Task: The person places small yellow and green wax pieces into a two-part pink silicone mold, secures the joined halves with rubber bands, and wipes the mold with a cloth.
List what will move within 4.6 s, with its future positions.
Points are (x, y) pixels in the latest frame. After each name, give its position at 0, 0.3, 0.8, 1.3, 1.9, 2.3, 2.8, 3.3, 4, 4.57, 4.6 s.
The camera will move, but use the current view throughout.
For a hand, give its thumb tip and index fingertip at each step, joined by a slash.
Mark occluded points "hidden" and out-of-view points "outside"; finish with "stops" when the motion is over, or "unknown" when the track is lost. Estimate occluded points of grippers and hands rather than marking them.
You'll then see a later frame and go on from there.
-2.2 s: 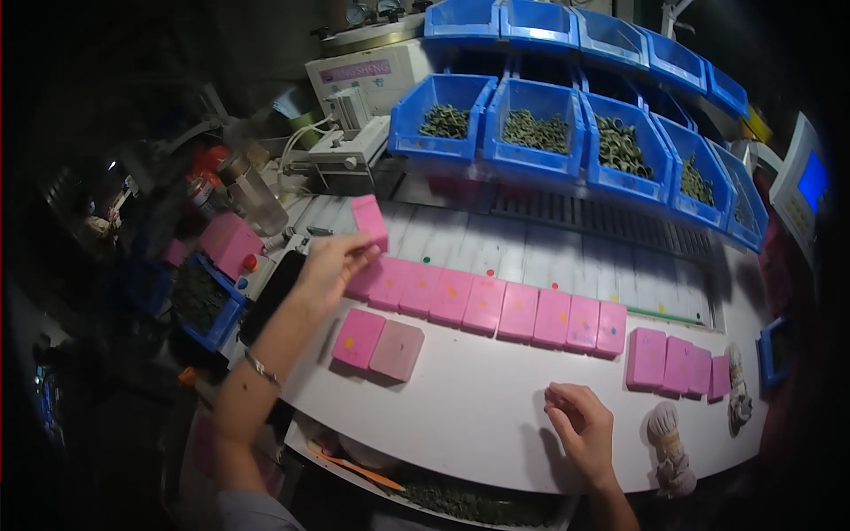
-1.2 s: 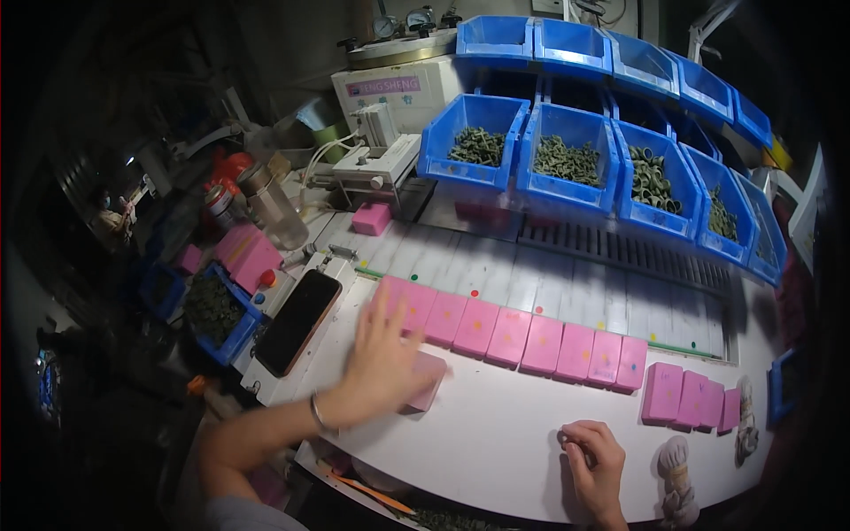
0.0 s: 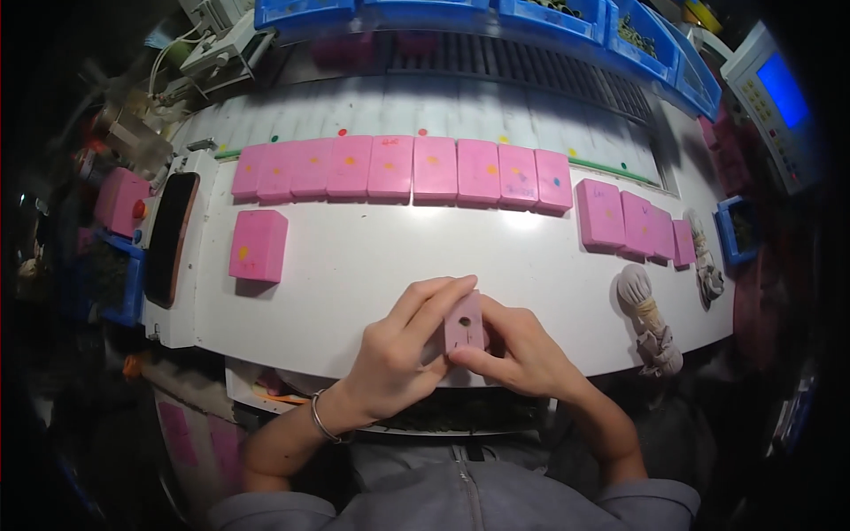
thin green wax ring: hidden hidden hidden (466, 329) (464, 326) (470, 325) (487, 326) (491, 327) (483, 321) (468, 338) (470, 340)
left hand: (449, 348)/(471, 279) (453, 356)/(473, 289) (457, 352)/(474, 289) (467, 356)/(467, 290) (468, 353)/(457, 282) (451, 338)/(433, 284) (448, 344)/(426, 297) (452, 342)/(436, 292) (467, 346)/(463, 293) (487, 354)/(479, 314) (488, 356)/(482, 318)
right hand: (450, 352)/(477, 338) (440, 360)/(473, 344) (471, 356)/(475, 344) (477, 348)/(481, 336) (490, 336)/(465, 318) (493, 331)/(488, 300) (509, 346)/(502, 322) (527, 338)/(525, 318) (517, 327)/(528, 309) (509, 352)/(504, 333) (508, 356)/(507, 337)

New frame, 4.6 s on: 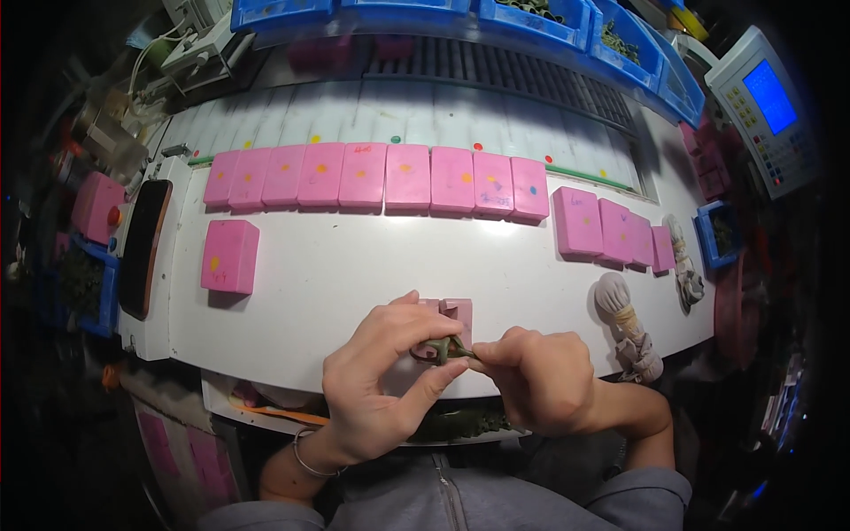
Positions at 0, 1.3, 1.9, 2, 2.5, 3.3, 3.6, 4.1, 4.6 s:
dusty pale pink silicone mold: (449, 319) (449, 319) (449, 319) (449, 319) (450, 329) (377, 293) (361, 258) (407, 267) (398, 267)
thin green wax ring: (441, 349) (432, 410) (452, 407) (460, 377) hidden hidden hidden hidden hidden
left hand: (461, 365)/(453, 326) (432, 419)/(435, 388) (452, 428)/(444, 381) (450, 418)/(417, 364) (452, 337)/(441, 289) (323, 247)/(398, 246) (333, 176)/(402, 211) (407, 209)/(454, 228) (397, 211)/(448, 241)
right hand: (482, 364)/(480, 345) (465, 425)/(463, 429) (476, 413)/(474, 397) (495, 384)/(488, 367) outside (421, 404)/(377, 382) (317, 144)/(309, 131) outside outside

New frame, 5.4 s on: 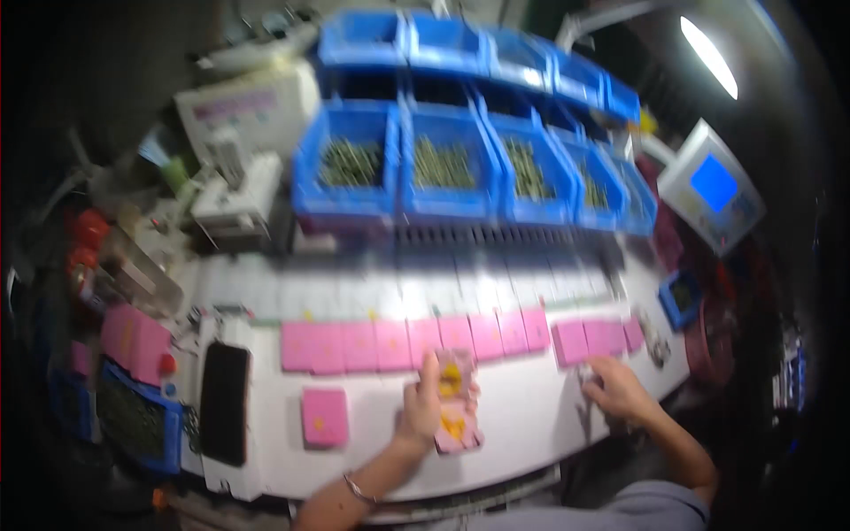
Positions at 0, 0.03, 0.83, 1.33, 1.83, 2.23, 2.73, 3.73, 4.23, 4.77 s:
dusty pale pink silicone mold: (456, 401) (464, 400) (541, 450) (530, 422) (519, 428) (514, 421) (520, 422) (496, 411) (440, 358) (424, 366)
tied gray cloth powder pouch: (615, 399) (615, 399) (615, 399) (583, 395) (541, 392) (547, 383) (539, 399) hidden hidden hidden
left hand: (430, 348)/(473, 365) (433, 347)/(477, 367) (541, 405)/(539, 384) (495, 370)/(519, 382) (481, 373)/(510, 385) (476, 374)/(512, 386) (480, 366)/(499, 361) (499, 381)/(477, 354) (433, 345)/(391, 335) (461, 376)/(478, 383)
right hand: (583, 379)/(580, 355) (591, 393)/(591, 364) (521, 385)/(502, 409) (585, 411)/(583, 374) (541, 409)/(526, 380) (550, 407)/(534, 376) (543, 418)/(525, 396) (546, 411)/(515, 390) (430, 416)/(402, 392) (484, 415)/(470, 381)

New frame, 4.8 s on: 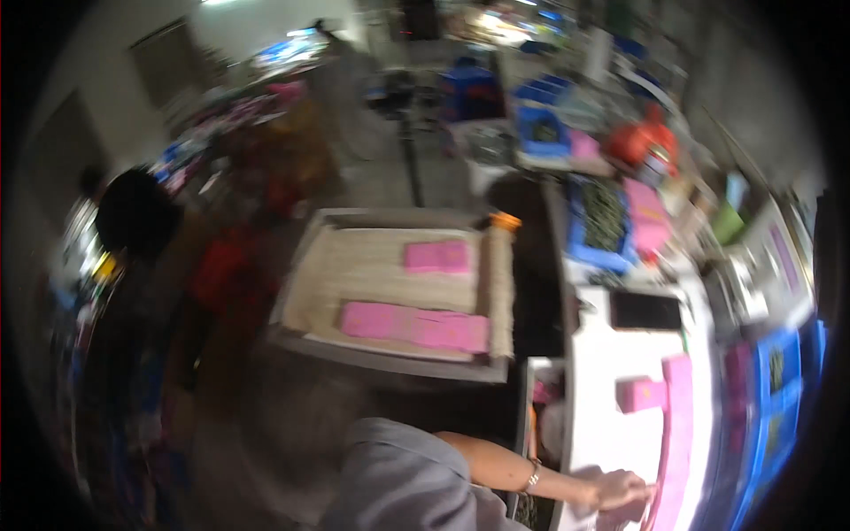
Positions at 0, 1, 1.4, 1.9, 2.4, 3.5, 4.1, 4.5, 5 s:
dusty pale pink silicone mold: (673, 455) (686, 427) (710, 313) (713, 314) hidden hidden hidden hidden hidden
bright pink silicone mold with yellow dot: (643, 396) (643, 396) (643, 396) (643, 396) (643, 480) (616, 492) (613, 478) (611, 485) (620, 481)
left hand: (652, 487)/(631, 505) (685, 400)/(675, 425) (701, 315)/(701, 303) (674, 376)/(683, 342) (621, 496)/(651, 461) (588, 498)/(630, 475) (590, 488)/(627, 460) stops
right hand: (627, 509)/(649, 494) (637, 507)/(665, 493) outside/(636, 525) (617, 527)/(628, 519) (605, 501)/(667, 486) (609, 503)/(627, 494) (586, 497)/(632, 481) (584, 499)/(630, 488) (591, 501)/(638, 490)

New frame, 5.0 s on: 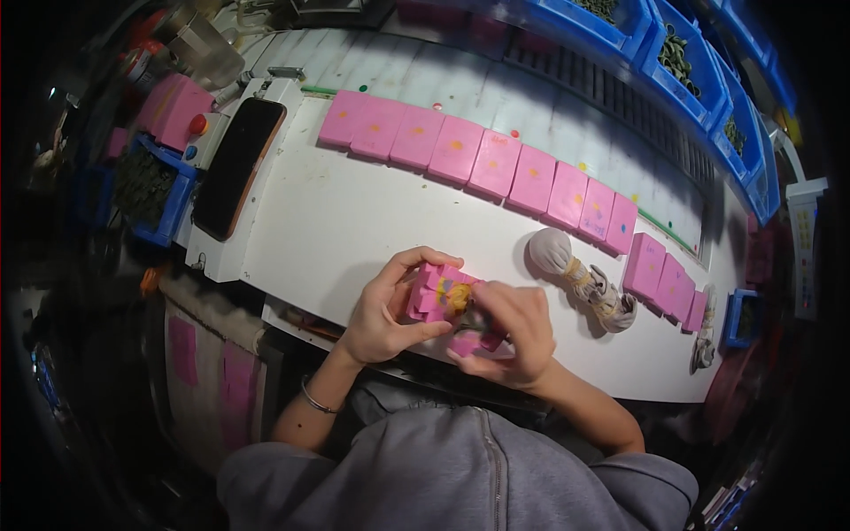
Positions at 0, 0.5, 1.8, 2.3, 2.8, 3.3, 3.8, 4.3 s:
bright pink silicone mold with yellow dot: (448, 303) (459, 245) stops
wide green wax ring: (474, 320) (521, 303) (581, 399) (593, 384) (541, 346) (533, 355) (530, 362) (555, 334)
long pink and purple mold core: hidden (499, 305) (554, 402) (510, 306) (496, 349) (489, 366) (490, 365) (507, 333)
short pink and purple mold core: hidden (538, 314) (529, 340) stops
left hand: (448, 328)/(446, 256) (491, 328)/(499, 284) (547, 410)/(566, 392) (522, 345)/(511, 306) (543, 351)/(549, 330) (539, 369)/(550, 332) (532, 364)/(555, 326) (541, 344)/(576, 300)
right hand: (457, 345)/(483, 286) (513, 328)/(532, 298) (557, 415)/(576, 381) (586, 382)/(597, 360) (529, 368)/(573, 313) (559, 359)/(552, 358) (524, 377)/(518, 390) (575, 351)/(581, 320)

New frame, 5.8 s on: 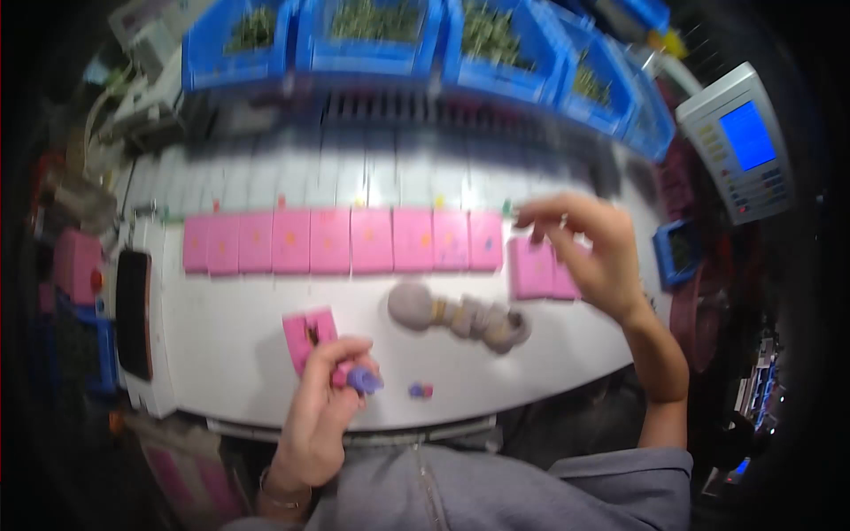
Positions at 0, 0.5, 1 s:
long pink and purple mold core: (356, 380) (384, 407) (420, 408)
short pink and purple mold core: (421, 390) (423, 393) (453, 406)
left hand: (350, 388)/(362, 343) (386, 416)/(384, 391) (422, 416)/(424, 389)
right hand: (538, 224)/(520, 206) (427, 402)/(429, 384) (466, 407)/(456, 402)

